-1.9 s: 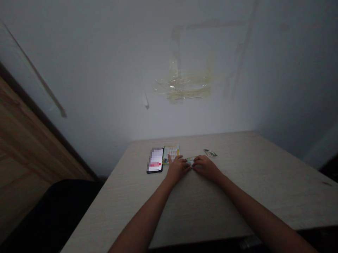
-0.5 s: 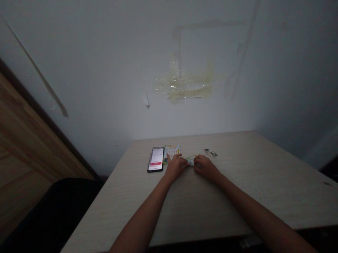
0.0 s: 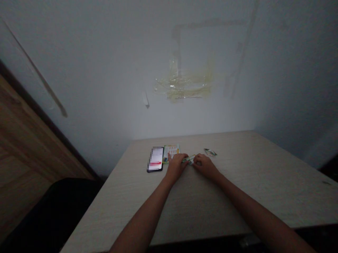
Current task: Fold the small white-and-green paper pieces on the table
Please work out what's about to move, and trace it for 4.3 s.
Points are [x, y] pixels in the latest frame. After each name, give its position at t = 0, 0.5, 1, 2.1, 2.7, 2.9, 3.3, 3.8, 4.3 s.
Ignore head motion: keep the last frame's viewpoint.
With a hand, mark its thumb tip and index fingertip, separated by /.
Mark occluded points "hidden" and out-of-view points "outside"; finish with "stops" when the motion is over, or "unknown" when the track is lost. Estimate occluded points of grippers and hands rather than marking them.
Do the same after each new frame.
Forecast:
left hand: [187, 162]/[189, 158] [189, 165]/[192, 161] [189, 165]/[192, 162] [190, 169]/[193, 165] [191, 168]/[193, 164] [190, 168]/[193, 163] [190, 168]/[193, 164] [190, 169]/[192, 165] [189, 168]/[191, 167]

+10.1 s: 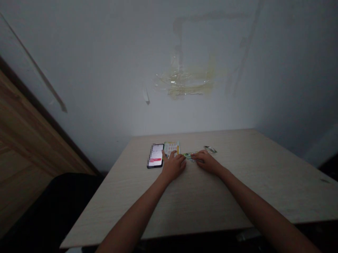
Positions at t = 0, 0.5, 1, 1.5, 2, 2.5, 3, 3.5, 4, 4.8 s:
left hand: [186, 162]/[187, 159] [187, 164]/[189, 159] [188, 167]/[191, 161] [188, 168]/[193, 162] [189, 167]/[192, 161] [188, 166]/[191, 161] [188, 167]/[191, 160] [188, 166]/[191, 161] [187, 163]/[187, 159] [190, 168]/[191, 161]

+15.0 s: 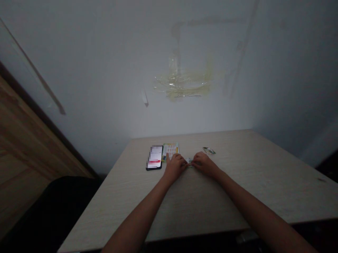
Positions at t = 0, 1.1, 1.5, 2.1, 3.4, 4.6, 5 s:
right hand: [191, 164]/[192, 165] [191, 162]/[192, 161] [191, 162]/[192, 161] [193, 162]/[192, 160] [193, 163]/[191, 164] [191, 161]/[189, 161] [191, 160]/[189, 157]

